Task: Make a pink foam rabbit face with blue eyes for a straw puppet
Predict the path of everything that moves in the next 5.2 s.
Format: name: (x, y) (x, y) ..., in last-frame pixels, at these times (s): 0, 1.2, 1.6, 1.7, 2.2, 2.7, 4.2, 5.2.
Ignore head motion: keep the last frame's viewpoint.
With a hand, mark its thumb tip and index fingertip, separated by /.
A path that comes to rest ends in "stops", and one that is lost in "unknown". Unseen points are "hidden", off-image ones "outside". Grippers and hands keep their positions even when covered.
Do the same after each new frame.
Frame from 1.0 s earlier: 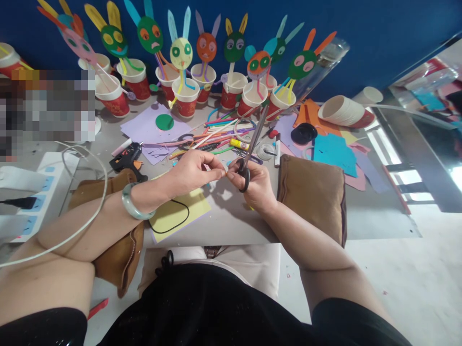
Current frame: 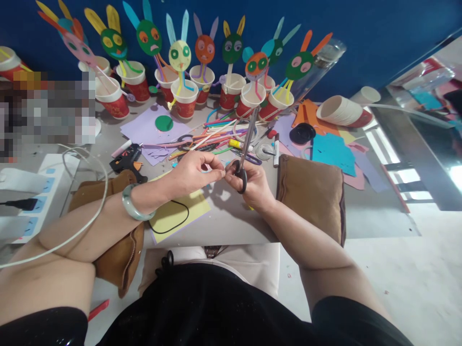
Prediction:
black-handled scissors: (244, 155) (246, 155) (252, 151) (251, 150) (248, 153) (229, 164) (226, 163) (256, 152)
tiny pink foam piece: (225, 171) (226, 172) (227, 172) (227, 172) (226, 165) (226, 160) (224, 159) (226, 168)
left hand: (224, 173)/(222, 176) (224, 172)/(220, 175) (227, 174)/(225, 173) (227, 173)/(224, 174) (229, 164)/(223, 168) (228, 161)/(220, 165) (226, 159)/(215, 165) (229, 168)/(221, 171)
right hand: (218, 178)/(229, 178) (221, 175)/(230, 178) (227, 169)/(233, 176) (225, 169)/(231, 177) (231, 176)/(227, 176) (217, 193)/(216, 183) (214, 193)/(216, 187) (227, 171)/(228, 168)

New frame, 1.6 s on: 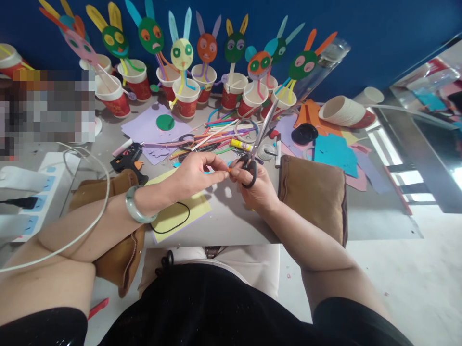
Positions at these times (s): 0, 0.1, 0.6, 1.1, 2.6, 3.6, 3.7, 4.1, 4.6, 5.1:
black-handled scissors: (255, 151) (253, 150) (251, 153) (231, 164) (228, 163) (259, 152) (258, 153) (256, 153) (254, 153) (226, 165)
tiny pink foam piece: (229, 172) (229, 172) (228, 165) (228, 160) (226, 159) (229, 168) (229, 169) (229, 171) (229, 168) (222, 157)
left hand: (228, 174)/(227, 173) (229, 173)/(226, 174) (232, 164)/(225, 168) (230, 161)/(222, 165) (228, 159)/(217, 165) (231, 168)/(223, 171) (231, 171)/(224, 173) (224, 173)/(224, 173) (226, 168)/(223, 170) (224, 158)/(218, 161)
right hand: (229, 169)/(235, 176) (227, 169)/(233, 177) (234, 176)/(228, 177) (219, 193)/(217, 182) (216, 193)/(217, 187) (230, 171)/(230, 168) (228, 172)/(230, 168) (226, 171)/(233, 175) (228, 171)/(233, 176) (218, 195)/(221, 188)

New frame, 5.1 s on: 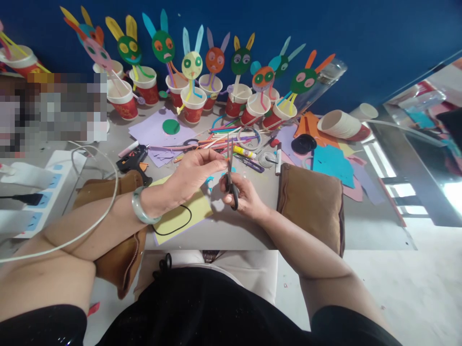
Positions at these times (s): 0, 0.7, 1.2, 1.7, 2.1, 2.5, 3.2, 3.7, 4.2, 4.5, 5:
black-handled scissors: (230, 170) (229, 170) (249, 159) (254, 160) (251, 160) (254, 161) (240, 165) (235, 171) (231, 173) stops
tiny pink foam piece: (227, 162) (226, 163) (227, 163) (230, 177) (230, 177) (230, 176) (228, 168) (225, 164) stops
left hand: (228, 163)/(222, 166) (228, 163)/(220, 167) (229, 164)/(224, 167) (226, 179)/(226, 182) (226, 179)/(226, 180) (229, 178)/(227, 180) (226, 168)/(223, 170) (223, 167)/(222, 167) (222, 167)/(222, 169) (221, 168)/(222, 169) (225, 170)/(226, 168)
right hand: (222, 199)/(223, 192) (216, 196)/(223, 193) (230, 177)/(234, 185) (227, 178)/(233, 179) (224, 179)/(233, 182) (228, 176)/(233, 181) (233, 190)/(237, 185) (239, 200)/(240, 191) (235, 203)/(239, 194) (232, 205)/(242, 193) (228, 202)/(248, 188)

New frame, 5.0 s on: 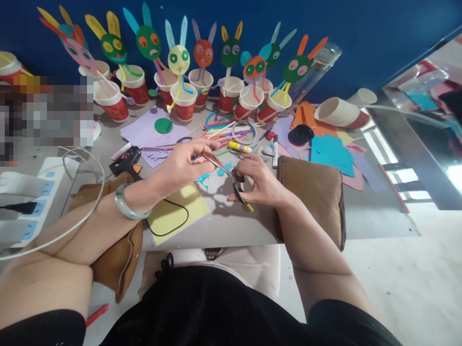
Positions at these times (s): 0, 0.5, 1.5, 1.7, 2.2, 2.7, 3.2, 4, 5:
black-handled scissors: (227, 171) (227, 172) (227, 170) (227, 170) (227, 170) (227, 170) (227, 169) (226, 168) (255, 140)
tiny pink foam piece: (216, 162) (217, 164) (217, 162) (217, 162) (217, 162) (217, 163) (217, 163) (217, 161) (204, 141)
left hand: (218, 167)/(219, 164) (218, 168)/(219, 166) (220, 168)/(217, 165) (220, 168)/(217, 165) (220, 168)/(217, 166) (221, 168)/(218, 165) (221, 168)/(218, 165) (216, 166)/(216, 163) (203, 145)/(199, 145)
right hand: (224, 199)/(244, 183) (224, 197)/(244, 183) (224, 193)/(244, 181) (224, 192)/(244, 181) (225, 191)/(245, 180) (224, 192)/(244, 180) (225, 189)/(244, 180) (223, 188)/(243, 179) (255, 149)/(260, 148)

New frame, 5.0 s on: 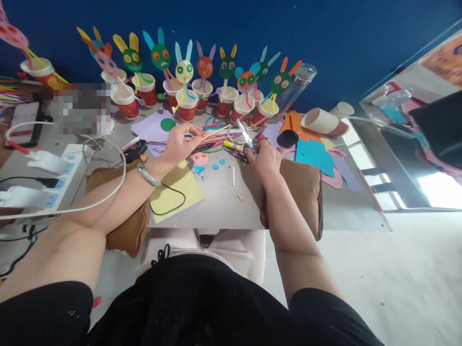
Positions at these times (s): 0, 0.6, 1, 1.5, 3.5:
yellow glue stick: (232, 145) (232, 145) (232, 145) (232, 145) (223, 152)
left hand: (201, 139)/(198, 139) (203, 165)/(202, 163) (197, 170)/(195, 169) (187, 167)/(189, 166) (195, 177)/(196, 176)
right hand: (247, 148)/(252, 148) (246, 151)/(251, 152) (242, 151)/(247, 153) (257, 139)/(261, 141) (220, 149)/(222, 155)

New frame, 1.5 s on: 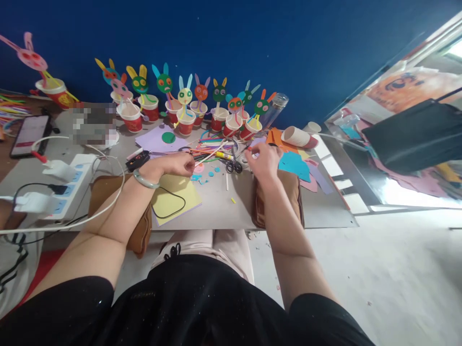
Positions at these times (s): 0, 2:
left hand: (187, 174)/(188, 173) (194, 184)/(195, 182)
right hand: (246, 150)/(249, 152) (216, 159)/(218, 164)

